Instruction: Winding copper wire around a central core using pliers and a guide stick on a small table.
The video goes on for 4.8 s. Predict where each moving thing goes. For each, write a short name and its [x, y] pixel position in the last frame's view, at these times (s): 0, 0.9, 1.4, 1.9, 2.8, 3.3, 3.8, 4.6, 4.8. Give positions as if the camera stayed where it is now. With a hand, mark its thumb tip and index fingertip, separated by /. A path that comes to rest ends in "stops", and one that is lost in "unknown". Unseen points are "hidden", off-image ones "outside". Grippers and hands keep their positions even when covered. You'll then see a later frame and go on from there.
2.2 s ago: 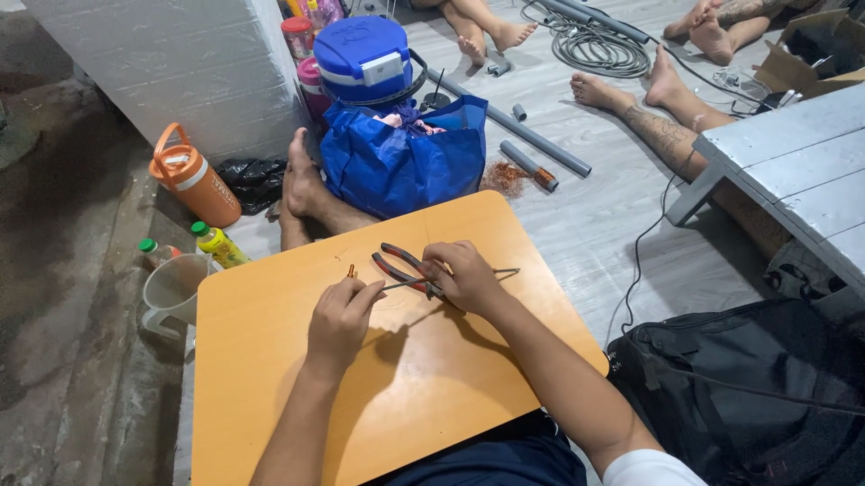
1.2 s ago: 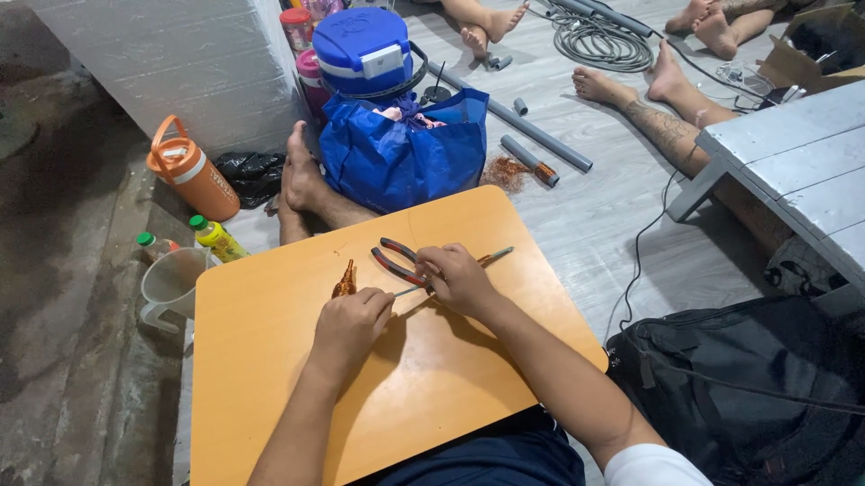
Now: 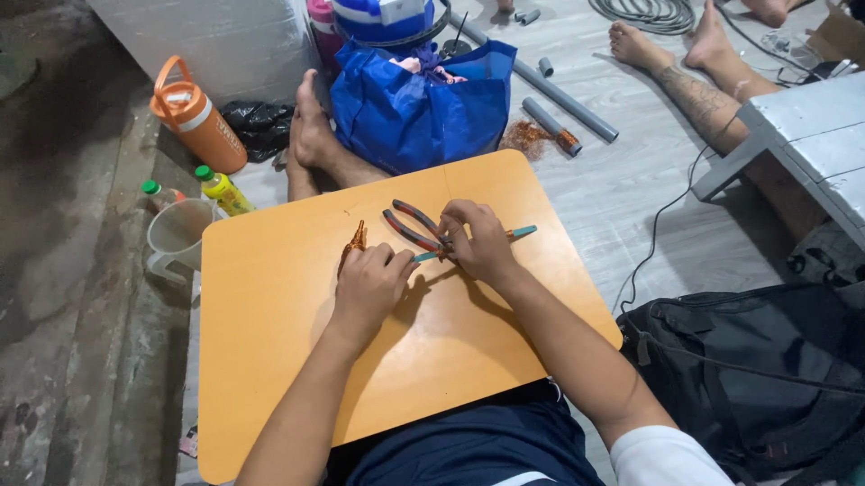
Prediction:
teal blade wrapped in copper wire: [454, 248] [441, 265] [446, 276] [398, 217] [397, 227] [367, 210] [395, 209] [394, 215] [400, 220]
left hand: [415, 261]/[410, 253] [412, 265]/[388, 260] [402, 269]/[368, 271] [377, 243]/[376, 238] [396, 252]/[390, 233] [371, 238]/[376, 233] [391, 245]/[400, 240] [384, 243]/[405, 242] [388, 246]/[407, 246]
right hand: [445, 216]/[445, 220] [460, 231]/[459, 227] [480, 276]/[476, 281] [480, 271]/[477, 267] [499, 230]/[484, 235] [465, 228]/[456, 237] [422, 242]/[425, 209] [407, 273]/[412, 237] [408, 269]/[416, 269]

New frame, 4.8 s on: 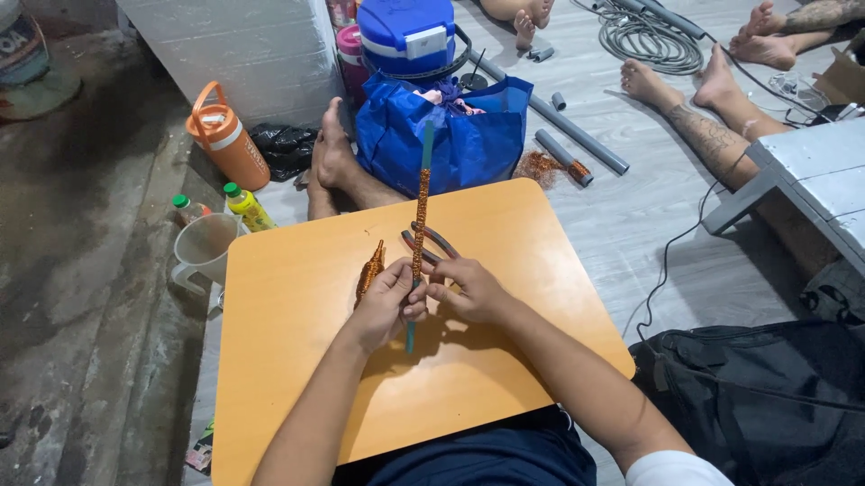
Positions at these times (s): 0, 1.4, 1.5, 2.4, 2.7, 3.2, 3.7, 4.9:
teal blade wrapped in copper wire: [419, 239] [383, 242] [380, 240] [377, 240] [359, 236] [351, 238] [336, 239] [318, 239]
left hand: [407, 264]/[425, 264] [381, 249]/[393, 250] [381, 251]/[391, 253] [362, 238]/[379, 247] [361, 241]/[358, 242] [359, 240]/[360, 240] [339, 234]/[347, 247] [321, 234]/[331, 247]
right hand: [426, 287]/[433, 287] [443, 258]/[477, 275] [448, 254]/[483, 270] [459, 240]/[482, 260] [461, 238]/[482, 259] [465, 230]/[487, 257] [482, 215]/[501, 244] [529, 204]/[531, 231]

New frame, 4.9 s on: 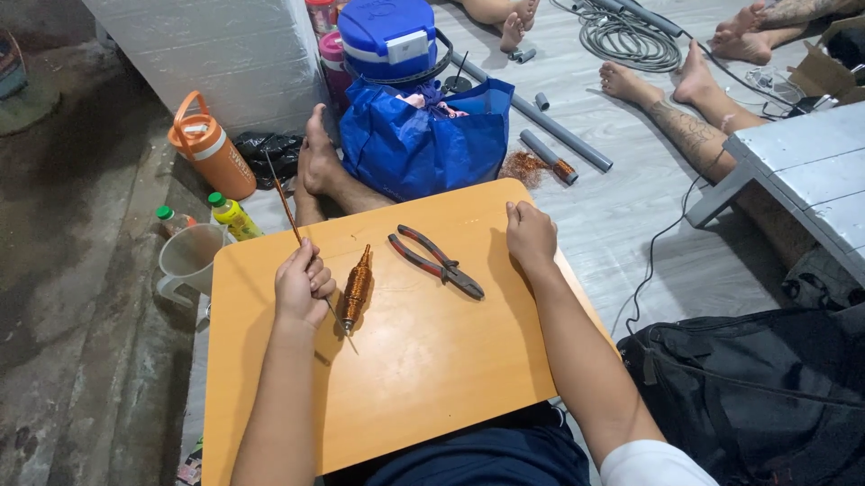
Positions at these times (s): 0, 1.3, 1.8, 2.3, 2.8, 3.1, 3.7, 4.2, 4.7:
teal blade wrapped in copper wire: [300, 244] [297, 250] [302, 250] [318, 251] [331, 254] [359, 261] [385, 264] [338, 250] [293, 248]
left hand: [304, 238]/[314, 252] [302, 239]/[304, 260] [309, 244]/[304, 264] [327, 245]/[322, 266] [358, 256]/[338, 270] [384, 265]/[363, 276] [409, 280]/[387, 288] [367, 264]/[344, 273] [318, 255]/[297, 266]
right hand: [511, 203]/[514, 229] [521, 206]/[520, 231] [530, 203]/[524, 226] [500, 202]/[520, 192] [481, 210]/[453, 221] [448, 285]/[412, 239] [424, 273]/[418, 272] [495, 208]/[489, 208] [567, 179]/[557, 175]

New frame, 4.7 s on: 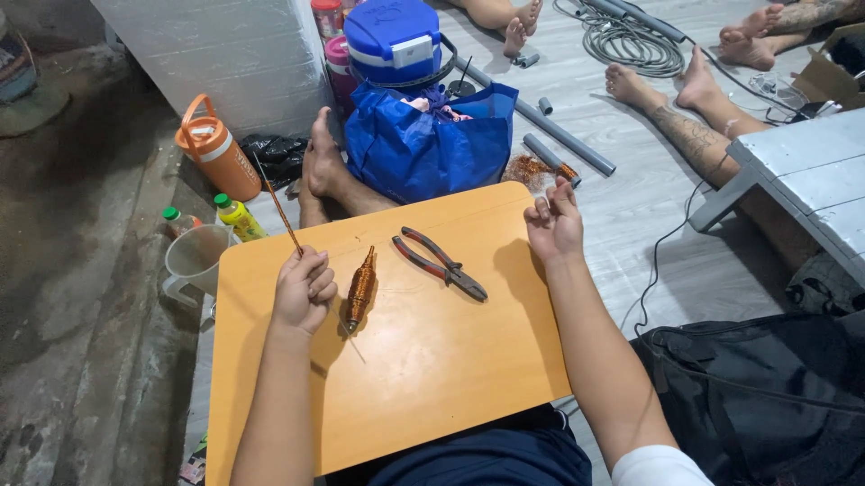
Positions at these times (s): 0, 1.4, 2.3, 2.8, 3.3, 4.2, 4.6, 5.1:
teal blade wrapped in copper wire: [299, 248] [336, 256] [264, 248] [295, 251] [320, 251] [368, 262] [347, 254] [299, 248]
left hand: [324, 256]/[302, 267] [363, 259]/[342, 267] [291, 249]/[271, 263] [321, 254]/[298, 267] [349, 261]/[327, 270] [395, 277]/[371, 283] [375, 266]/[350, 273] [326, 255]/[304, 266]
right hand: [571, 181]/[561, 177] [444, 257]/[432, 250] [517, 209]/[514, 212] [543, 192]/[540, 205] [520, 197]/[521, 203] [407, 283]/[407, 281] [432, 261]/[440, 265] [461, 236]/[466, 239]

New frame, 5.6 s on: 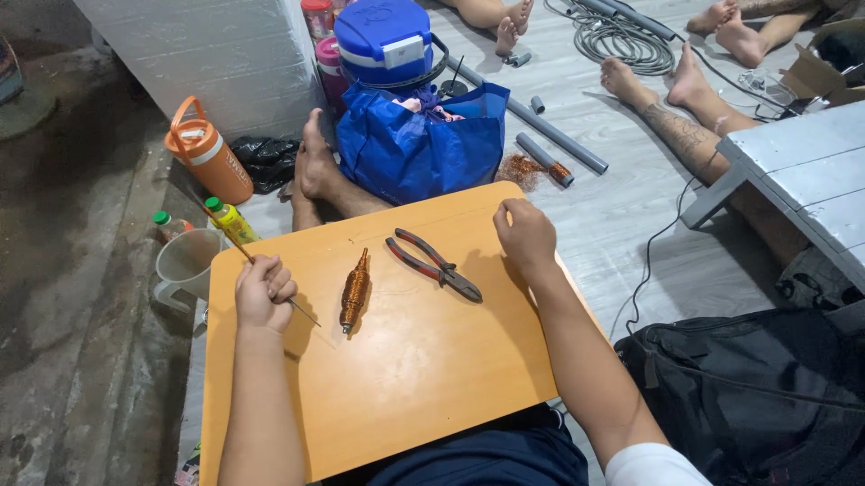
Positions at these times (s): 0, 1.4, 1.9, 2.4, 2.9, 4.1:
teal blade wrapped in copper wire: [251, 259] [331, 255] [272, 252] [282, 262] [333, 250] [519, 247]
left hand: [276, 258]/[257, 271] [360, 266]/[335, 276] [299, 257]/[279, 272] [284, 258]/[291, 254] [344, 256]/[344, 239] [520, 257]/[519, 241]
right hand: [502, 207]/[501, 209] [434, 248]/[427, 249] [497, 203]/[491, 208] [524, 196]/[515, 201] [593, 182]/[585, 183] [673, 182]/[672, 181]

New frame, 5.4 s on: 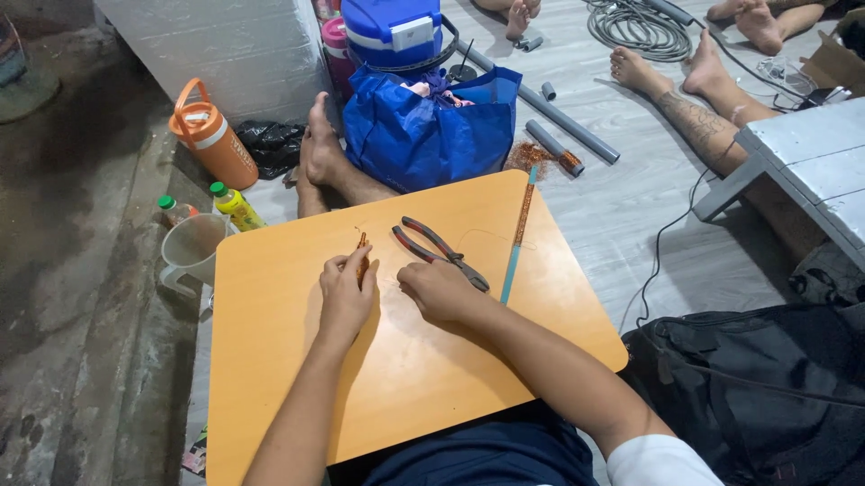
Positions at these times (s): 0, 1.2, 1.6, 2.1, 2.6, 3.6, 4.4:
spindle-shaped copper wire coil: [361, 269] [374, 267] [376, 265] [372, 265] [383, 263] [364, 260] [354, 262]
left hand: [373, 272]/[371, 248] [380, 276]/[380, 250] [378, 276]/[380, 249] [377, 270]/[377, 248] [387, 285]/[394, 271] [398, 279]/[406, 267] [397, 275]/[400, 272]
right hand: [399, 285]/[402, 284] [419, 250]/[410, 266] [405, 270]/[401, 257] [395, 283]/[419, 295] [397, 282]/[417, 295] [407, 275]/[408, 279] [418, 271]/[409, 258]

